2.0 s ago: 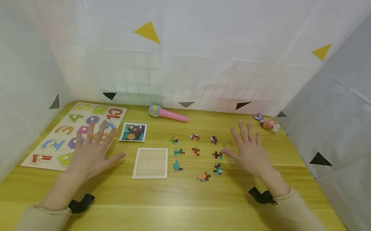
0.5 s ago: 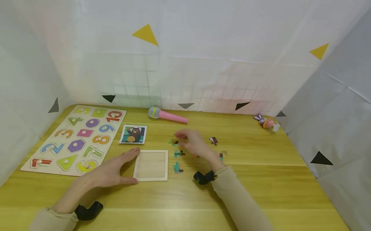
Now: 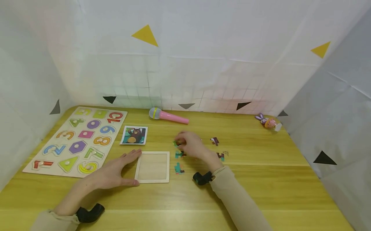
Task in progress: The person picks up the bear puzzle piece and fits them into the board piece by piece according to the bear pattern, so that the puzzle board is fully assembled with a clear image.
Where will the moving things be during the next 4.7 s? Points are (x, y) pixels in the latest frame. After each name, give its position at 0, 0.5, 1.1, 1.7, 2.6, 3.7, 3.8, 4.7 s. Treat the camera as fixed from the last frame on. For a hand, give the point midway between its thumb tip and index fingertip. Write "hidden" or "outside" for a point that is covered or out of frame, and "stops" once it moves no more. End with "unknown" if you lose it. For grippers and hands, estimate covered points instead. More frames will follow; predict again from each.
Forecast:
green and brown corner puzzle piece: (176, 143) (178, 144) (178, 143) (179, 143) (167, 145) (145, 154) (145, 155) (144, 159)
right hand: (179, 144) (182, 143) (183, 143) (184, 142) (173, 145) (151, 153) (150, 154) (150, 159)

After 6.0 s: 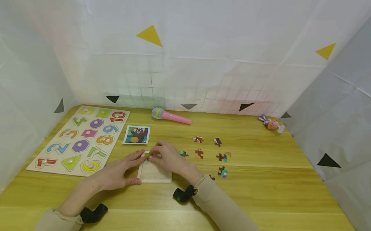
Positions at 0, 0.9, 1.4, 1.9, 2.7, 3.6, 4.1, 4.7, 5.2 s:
right hand: (152, 157) (153, 156) (153, 156) (154, 155) (182, 144) (203, 138) stops

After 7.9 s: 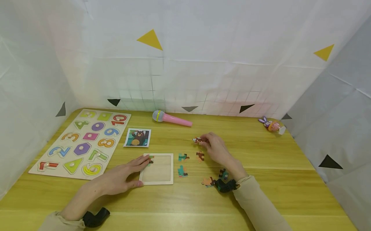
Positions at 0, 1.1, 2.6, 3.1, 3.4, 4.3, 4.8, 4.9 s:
brown and white bear-face puzzle piece: (198, 141) (188, 144) (162, 151) (158, 153) (158, 155) stops
right hand: (204, 141) (195, 145) (169, 152) (164, 154) (164, 156) (163, 160) stops

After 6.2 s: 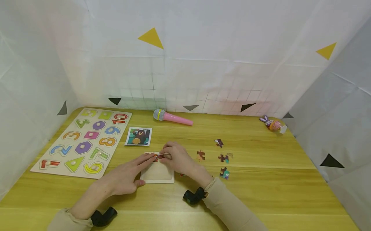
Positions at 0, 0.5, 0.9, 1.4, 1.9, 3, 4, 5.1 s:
right hand: (163, 158) (163, 157) (163, 156) (164, 157) (164, 157) (180, 150) (214, 141) (224, 142)

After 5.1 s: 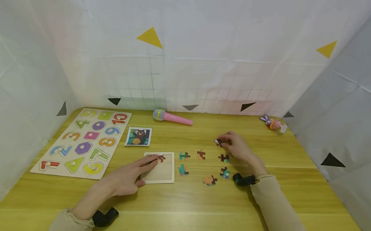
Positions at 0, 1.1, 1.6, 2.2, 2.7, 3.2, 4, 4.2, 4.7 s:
dark purple corner puzzle piece: (219, 142) (221, 143) (220, 143) (221, 143) (218, 140) (217, 140) (205, 144) (198, 144) (179, 148)
right hand: (224, 141) (226, 143) (226, 143) (226, 143) (225, 141) (223, 140) (209, 144) (203, 146) (184, 148)

